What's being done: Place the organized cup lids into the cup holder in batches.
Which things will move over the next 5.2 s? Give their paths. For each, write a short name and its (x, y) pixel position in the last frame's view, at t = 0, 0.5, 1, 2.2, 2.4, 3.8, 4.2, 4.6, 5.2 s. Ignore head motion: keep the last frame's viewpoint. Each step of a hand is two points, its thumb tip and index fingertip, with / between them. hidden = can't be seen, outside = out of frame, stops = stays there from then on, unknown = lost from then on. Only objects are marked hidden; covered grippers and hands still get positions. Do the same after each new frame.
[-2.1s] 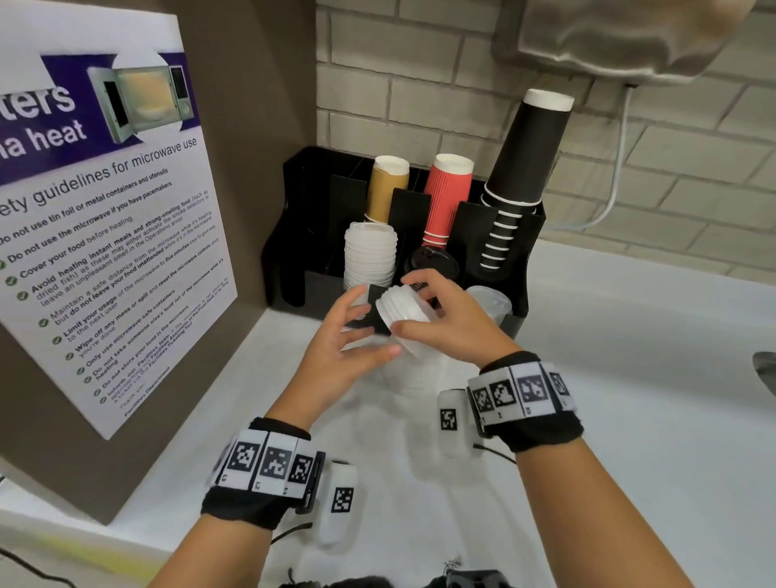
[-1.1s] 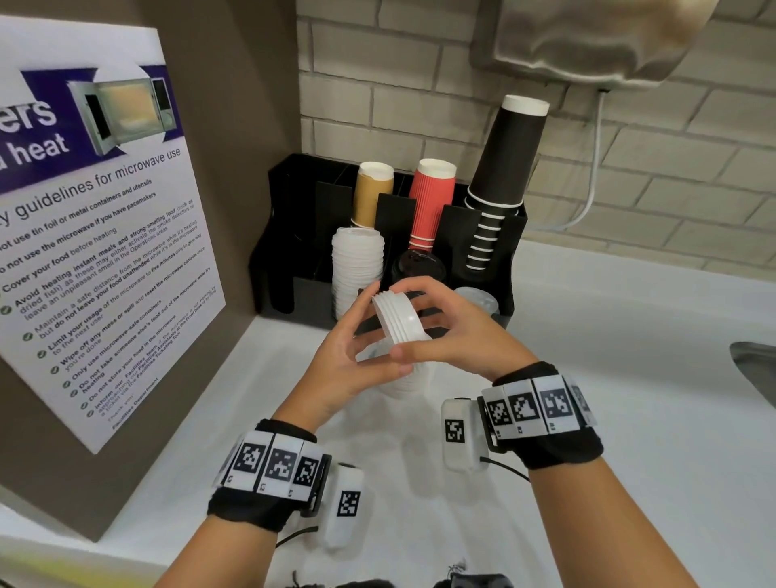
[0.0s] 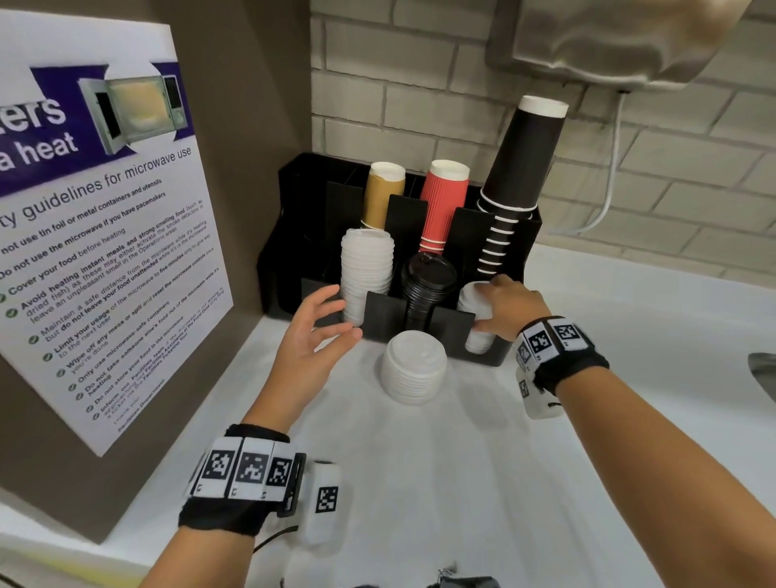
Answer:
small stack of white cup lids: (415, 356) (410, 356) (403, 357) (415, 322) (495, 257) (486, 297) stops
small stack of white cup lids: hidden hidden hidden hidden (412, 365) (400, 364) (398, 363) (405, 335) (412, 337)
left hand: (358, 329)/(342, 286) (357, 334)/(349, 298) (354, 337)/(346, 306) (405, 372)/(383, 291) (366, 332)/(353, 295) (355, 341)/(354, 314) (347, 342)/(346, 316) (413, 381)/(384, 299) (427, 385)/(405, 299)
right hand: (474, 325)/(478, 291) (404, 357)/(416, 322) (391, 381)/(402, 329) (399, 348)/(409, 290) (473, 273)/(496, 228) (387, 383)/(401, 333) (390, 390)/(396, 341) (389, 358)/(394, 302) (405, 368)/(408, 305)

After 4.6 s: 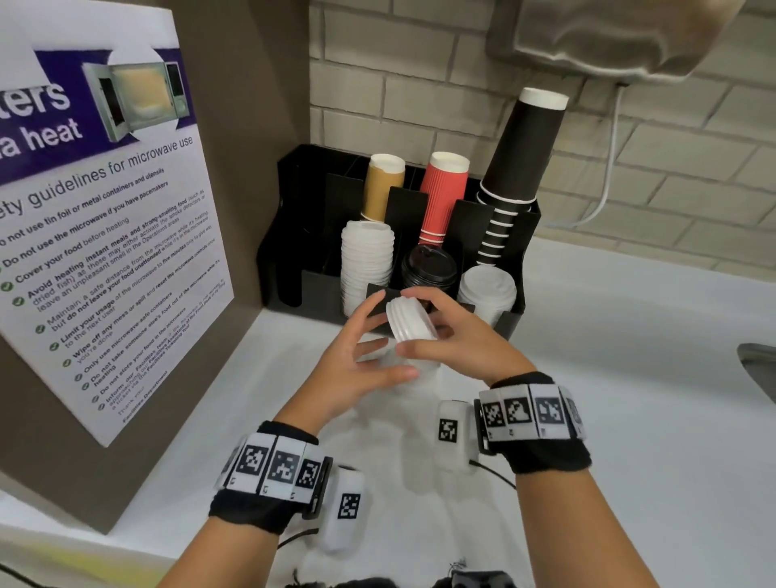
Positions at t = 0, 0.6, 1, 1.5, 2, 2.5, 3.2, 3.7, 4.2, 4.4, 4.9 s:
small stack of white cup lids: (411, 324) (421, 324) (472, 273) (480, 274) (477, 279) (473, 280) (495, 283) stops
small stack of white cup lids: hidden hidden (412, 368) (412, 368) (412, 368) (412, 368) (399, 371) (414, 340) (426, 342) (427, 343) (432, 340)
left hand: (417, 371)/(386, 290) (431, 374)/(408, 290) (389, 333)/(373, 285) (351, 326)/(350, 299) (354, 323)/(354, 299) (357, 322)/(358, 300) (364, 329)/(364, 304) (427, 388)/(407, 296) (437, 385)/(417, 294) (436, 388)/(418, 294) (448, 399)/(422, 294)
right hand: (393, 348)/(397, 293) (410, 357)/(412, 296) (451, 287)/(473, 238) (473, 297)/(477, 247) (477, 302)/(472, 258) (468, 296)/(470, 250) (399, 402)/(389, 345) (399, 371)/(401, 301) (414, 367)/(417, 301) (413, 371)/(417, 303) (413, 372)/(423, 303)

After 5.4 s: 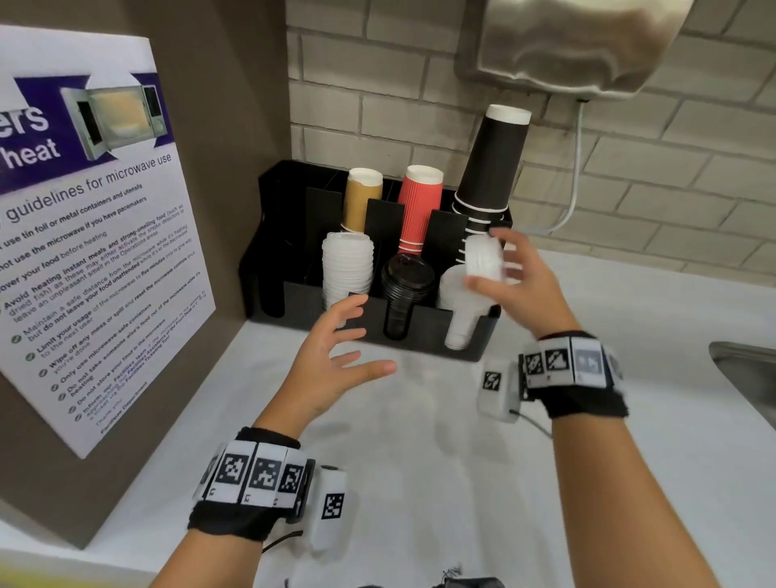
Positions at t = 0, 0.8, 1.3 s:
small stack of white cup lids: (484, 263) (457, 275) (453, 278)
left hand: (391, 368)/(366, 296) (371, 356)/(357, 311) (376, 351)/(368, 312)
right hand: (465, 281)/(488, 235) (452, 296)/(455, 247) (443, 296)/(457, 254)

